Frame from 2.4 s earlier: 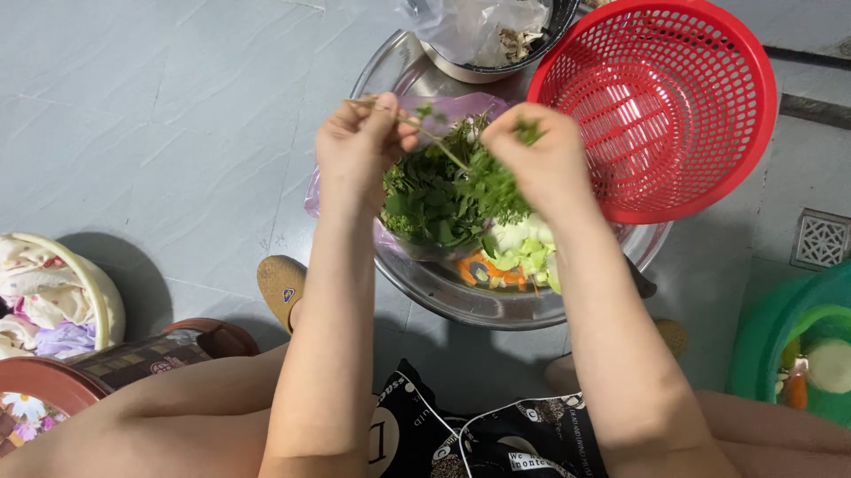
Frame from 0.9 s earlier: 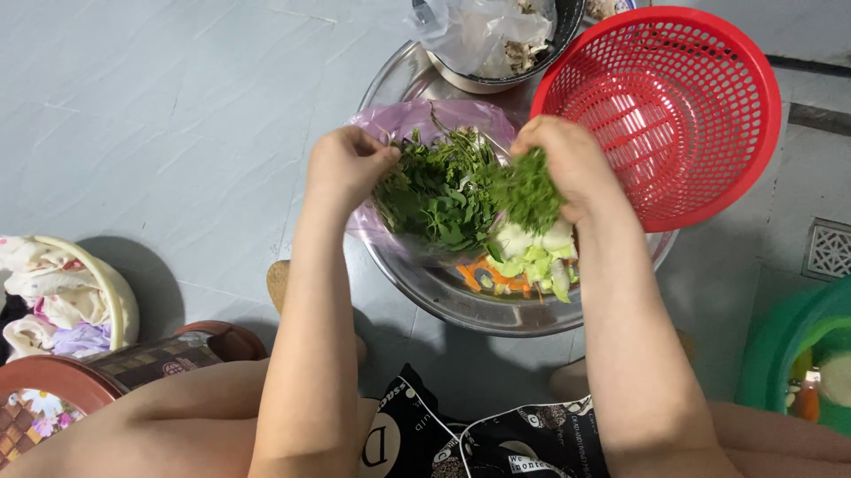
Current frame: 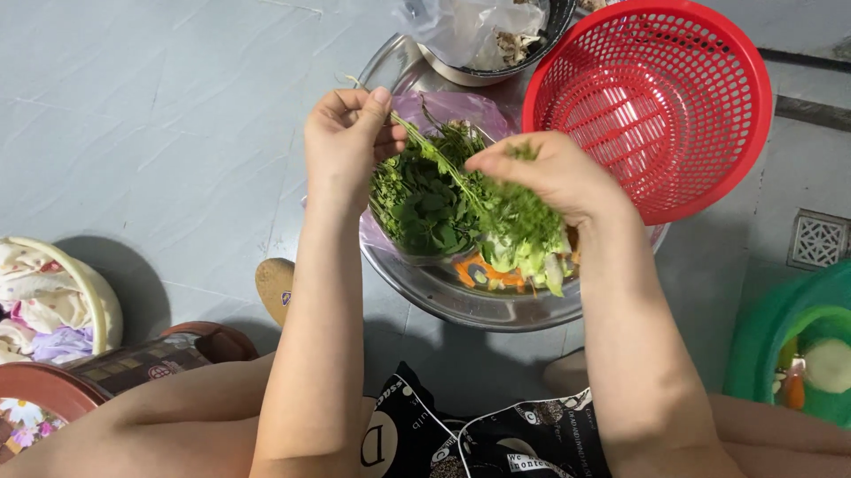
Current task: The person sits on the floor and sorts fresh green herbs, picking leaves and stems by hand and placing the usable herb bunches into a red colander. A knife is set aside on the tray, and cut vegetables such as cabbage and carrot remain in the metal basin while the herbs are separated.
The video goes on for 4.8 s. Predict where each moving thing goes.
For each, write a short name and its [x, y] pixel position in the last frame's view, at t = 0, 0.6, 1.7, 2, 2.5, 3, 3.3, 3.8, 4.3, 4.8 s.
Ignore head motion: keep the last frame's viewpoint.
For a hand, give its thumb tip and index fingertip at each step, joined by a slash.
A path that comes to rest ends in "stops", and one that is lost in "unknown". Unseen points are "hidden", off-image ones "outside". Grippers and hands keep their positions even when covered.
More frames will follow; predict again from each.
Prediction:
bunch of feathery dill: [521, 206] [510, 207] [507, 181] [501, 166] [553, 164] [557, 162] [539, 176] [503, 194] [483, 230] [492, 227]
long-stemmed herb sprig: [428, 149] [430, 129] [431, 130] [429, 120] hidden hidden hidden hidden hidden hidden
left hand: [381, 90]/[376, 102] [457, 147]/[463, 145] [447, 139]/[450, 141] [441, 125]/[447, 129] [451, 172]/[441, 180] [439, 151]/[434, 152] [365, 144]/[378, 132] [373, 165]/[344, 165] [364, 164]/[356, 165] [371, 164]/[367, 156]
right hand: [486, 159]/[476, 160] [474, 174]/[482, 178] [488, 147]/[484, 148] [499, 125]/[507, 128] [565, 107]/[563, 112] [568, 101]/[559, 105] [550, 113]/[540, 122] [496, 143]/[488, 155] [452, 197]/[449, 155] [464, 193]/[447, 171]

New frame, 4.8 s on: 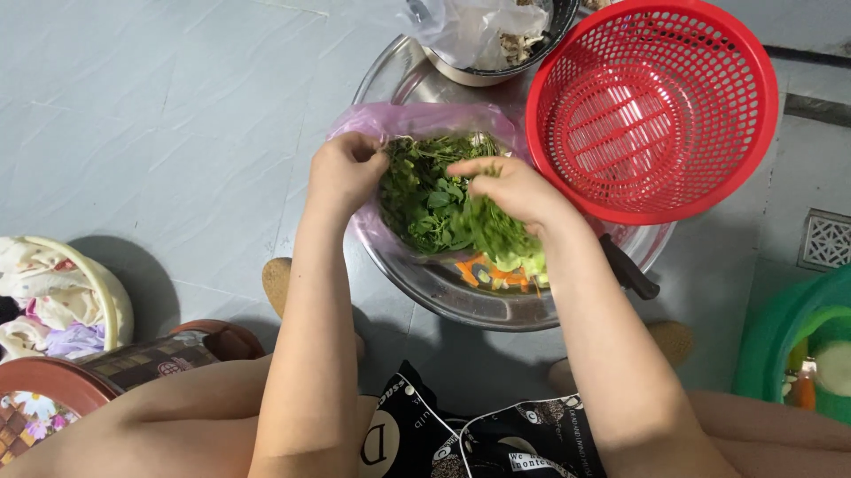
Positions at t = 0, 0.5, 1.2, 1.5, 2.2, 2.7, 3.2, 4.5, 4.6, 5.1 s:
bunch of feathery dill: [500, 223] [502, 238] [502, 234] [498, 233] [495, 245] [513, 212] [494, 213] [499, 205] [500, 203] [506, 171]
short leafy herb sprig: hidden hidden hidden hidden [409, 169] [436, 151] [441, 143] [453, 146] [457, 149] [479, 141]
left hand: [380, 160]/[376, 151] [346, 179]/[343, 179] [392, 166]/[388, 165] [398, 173]/[395, 166] [360, 96]/[370, 106] [396, 98]/[406, 107] [420, 94]/[420, 107] [441, 118]/[452, 123] [447, 123]/[458, 128] [472, 137]/[460, 160]
right hand: [473, 189]/[455, 167] [476, 200]/[480, 155] [479, 194]/[480, 146] [474, 200]/[453, 177] [455, 218]/[434, 195] [480, 173]/[471, 167] [466, 176]/[466, 174] [465, 158]/[464, 154] [468, 162]/[467, 154] [489, 150]/[506, 151]

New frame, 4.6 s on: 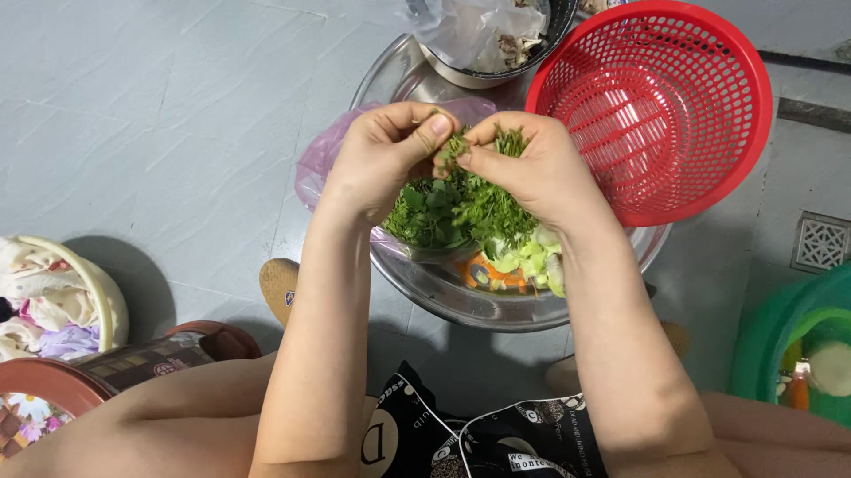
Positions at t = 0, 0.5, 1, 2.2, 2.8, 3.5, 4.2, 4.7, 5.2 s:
bunch of feathery dill: [496, 197] [505, 166] [522, 185] [622, 185] stops
short leafy herb sprig: [452, 146] [473, 139] [486, 145] hidden hidden hidden hidden hidden hidden
cilantro sprig with root: hidden hidden hidden hidden [408, 152] [378, 163] [429, 145] [433, 150] [435, 159]
small dill sprig: hidden hidden hidden hidden hidden hidden [512, 197] [511, 198] [504, 163]
left hand: [442, 120]/[453, 125] [466, 134]/[454, 157] [479, 129]/[468, 140] [354, 172]/[348, 139] [407, 162]/[397, 150] [347, 116]/[347, 125] [400, 99]/[408, 93] [415, 111]/[424, 105] [416, 123]/[423, 109]
right hand: [463, 158]/[462, 151] [484, 147]/[501, 148] [508, 147]/[514, 144] [495, 156]/[484, 143] [446, 200]/[425, 164] [417, 236]/[412, 208] [487, 130]/[470, 144] [479, 185]/[469, 162] [490, 170]/[489, 157]

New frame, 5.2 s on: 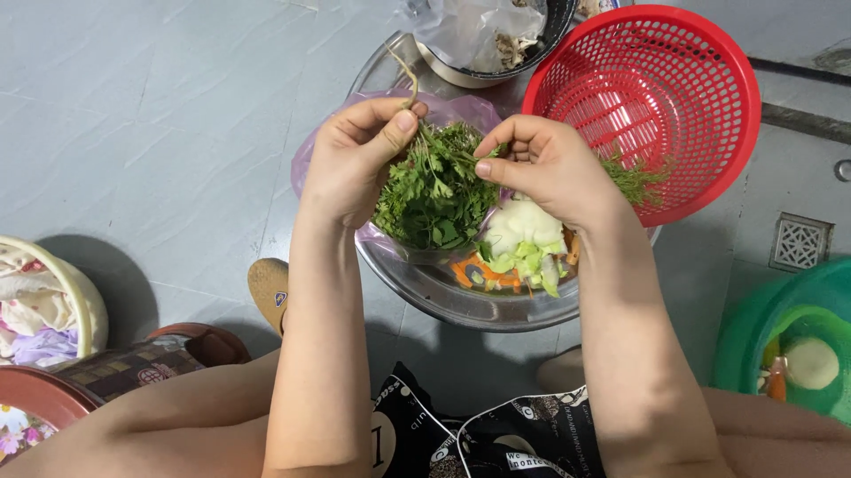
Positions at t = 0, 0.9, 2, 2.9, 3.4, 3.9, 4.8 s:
small dill sprig: [495, 162] [518, 187] [483, 169] [486, 158] [564, 165] [509, 158] [484, 168]
left hand: [408, 119]/[414, 106] [420, 141]/[430, 109] [444, 155]/[445, 125] [437, 157]/[445, 132] [419, 145]/[425, 117] [422, 138]/[430, 118] [427, 127]/[412, 133]
right hand: [480, 168]/[480, 156] [474, 151]/[473, 147] [452, 173]/[450, 167] [463, 152]/[467, 157] [558, 101]/[547, 103] [471, 165]/[465, 162] [456, 172]/[451, 175]

